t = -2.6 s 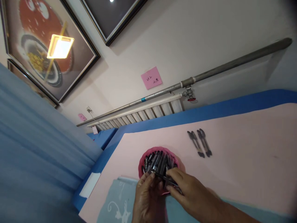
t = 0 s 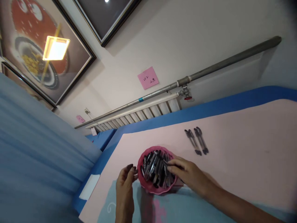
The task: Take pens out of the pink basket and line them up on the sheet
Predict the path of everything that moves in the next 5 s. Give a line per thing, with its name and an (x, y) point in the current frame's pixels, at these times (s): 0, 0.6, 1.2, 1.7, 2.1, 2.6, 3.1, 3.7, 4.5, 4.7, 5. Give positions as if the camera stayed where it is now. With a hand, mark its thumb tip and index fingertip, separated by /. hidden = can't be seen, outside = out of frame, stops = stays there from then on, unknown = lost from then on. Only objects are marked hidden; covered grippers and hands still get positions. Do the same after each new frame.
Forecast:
black gel pen: (171, 166) (177, 157) (175, 159) (162, 183) (159, 180) (161, 171) (212, 137) (210, 141) stops
clear-barrel gel pen: hidden hidden hidden hidden hidden hidden hidden hidden (166, 162) (172, 158) (179, 151)
left hand: (136, 167)/(135, 165) (141, 170)/(141, 169) (140, 166)/(141, 167) (140, 161)/(140, 162) (142, 161)/(141, 163) (153, 165)/(153, 166) (147, 175)/(146, 172) (145, 171)/(146, 169) (166, 174)/(165, 169) (169, 172)/(172, 169) (153, 168)/(156, 167)
right hand: (168, 166)/(166, 168) (175, 154)/(179, 159) (172, 157)/(172, 161) (163, 185)/(163, 190) (164, 185)/(164, 190) (167, 175)/(165, 178) (211, 138)/(212, 142) (183, 149)/(178, 150) (169, 160)/(168, 164) (171, 155)/(174, 161) (176, 146)/(180, 152)

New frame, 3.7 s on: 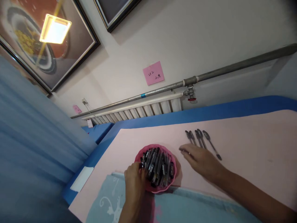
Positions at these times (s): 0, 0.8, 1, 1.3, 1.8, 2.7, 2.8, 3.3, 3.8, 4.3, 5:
clear-barrel gel pen: hidden (166, 161) (174, 158) (181, 152) (180, 153) (178, 154) (179, 154) (178, 153) (178, 154) (174, 156) (168, 168)
thin pen refill: hidden hidden hidden hidden hidden hidden hidden hidden hidden (148, 145) (147, 154)
left hand: (142, 168)/(144, 166) (165, 174)/(165, 168) (169, 171)/(171, 168) (151, 166)/(154, 165) (149, 160)/(151, 163) (150, 164)/(151, 163) (151, 164)/(151, 162) (151, 161)/(152, 157) (151, 156)/(153, 155) (148, 142)/(145, 142) (143, 147)/(141, 148)
right hand: (184, 150)/(179, 150) (170, 160)/(168, 163) (173, 155)/(175, 161) (179, 147)/(181, 153) (178, 149)/(179, 154) (177, 150)/(179, 156) (176, 150)/(180, 156) (176, 151)/(179, 156) (176, 151)/(179, 157) (173, 156)/(174, 161) (170, 172)/(169, 177)

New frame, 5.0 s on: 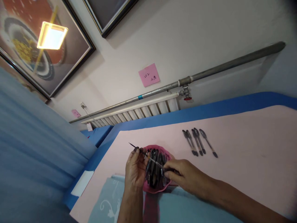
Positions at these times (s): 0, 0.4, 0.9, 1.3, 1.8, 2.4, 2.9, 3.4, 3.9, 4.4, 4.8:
clear-barrel gel pen: (165, 168) (165, 172) (165, 173) (165, 173) (164, 167) (177, 153) (176, 152) (177, 153) (176, 154) stops
left hand: (140, 149)/(138, 150) (140, 151)/(138, 152) (141, 151)/(138, 152) (141, 152)/(139, 153) (153, 157)/(151, 157) (130, 167)/(129, 165) (136, 169)/(138, 166) (142, 175)/(145, 170) (144, 175)/(149, 171) (146, 177)/(150, 172) (152, 182)/(153, 177)
right hand: (167, 172)/(166, 178) (167, 174)/(167, 180) (168, 176)/(169, 181) (168, 176)/(169, 181) (166, 171)/(165, 176) (173, 150)/(175, 155) (174, 151)/(176, 154) (174, 152)/(176, 154) (173, 152)/(175, 154) (172, 153)/(173, 156) (172, 153)/(174, 157)

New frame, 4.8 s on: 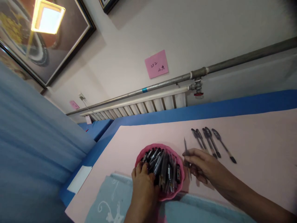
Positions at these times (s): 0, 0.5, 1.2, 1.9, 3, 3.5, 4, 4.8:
clear-barrel gel pen: (187, 158) (189, 159) (171, 190) (173, 196) (187, 183) (188, 179) (189, 168) (188, 169)
left hand: (157, 185)/(158, 179) (148, 178)/(152, 179) (148, 170)/(148, 171) (162, 180)/(162, 183) (151, 181)/(156, 179) (154, 182)/(158, 185) (158, 180)/(155, 173) (160, 176)/(163, 173)
right hand: (184, 155)/(185, 160) (184, 157)/(186, 161) (179, 200)/(176, 202) (177, 203)/(175, 204) (178, 173)/(181, 174) (178, 169)/(180, 170) (187, 168)/(183, 163) (190, 180)/(186, 175)

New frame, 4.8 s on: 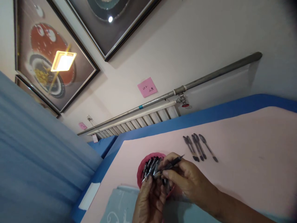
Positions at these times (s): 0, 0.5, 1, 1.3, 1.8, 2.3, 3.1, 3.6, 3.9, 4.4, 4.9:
clear-barrel gel pen: (168, 166) (168, 167) (169, 166) (168, 165) (168, 163) (165, 162) (178, 159) (175, 161) stops
left hand: (153, 176)/(153, 172) (153, 176)/(152, 172) (155, 177)/(153, 173) (156, 177)/(154, 174) (158, 178)/(156, 176) (161, 179)/(158, 179) (143, 152)/(144, 152) (143, 157)/(144, 157) (147, 165)/(149, 165) (149, 173)/(151, 172) (145, 163)/(147, 164)
right hand: (164, 170)/(162, 167) (162, 171)/(161, 166) (162, 168)/(161, 168) (163, 169)/(161, 166) (162, 168)/(162, 169) (163, 167)/(165, 171) (174, 157)/(178, 163) (172, 159)/(175, 166) (171, 162)/(174, 166) stops

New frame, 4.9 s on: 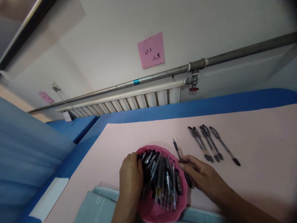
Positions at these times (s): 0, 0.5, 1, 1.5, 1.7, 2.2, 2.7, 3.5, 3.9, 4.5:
clear-barrel gel pen: (182, 164) (182, 163) (182, 163) (182, 163) (182, 171) (174, 181) (171, 178) (188, 153) (232, 141) (226, 143)
black and clear pen cap: hidden hidden hidden (152, 164) (146, 156) (146, 155) (150, 156) (174, 137) (221, 130) (217, 131)
left hand: (138, 159)/(140, 159) (144, 157)/(146, 159) (162, 172)/(161, 174) (159, 166)/(155, 170) (146, 154)/(146, 157) (144, 153)/(145, 154) (149, 155)/(150, 155) (154, 159)/(156, 157) (148, 158)/(150, 157) (155, 169)/(155, 170)
right hand: (177, 162)/(179, 167) (178, 163)/(180, 169) (177, 163)/(179, 168) (179, 162)/(179, 167) (179, 175)/(175, 174) (175, 189)/(171, 188) (174, 188)/(173, 192) (190, 160)/(186, 162) (230, 141)/(235, 149) (187, 170)/(182, 170)

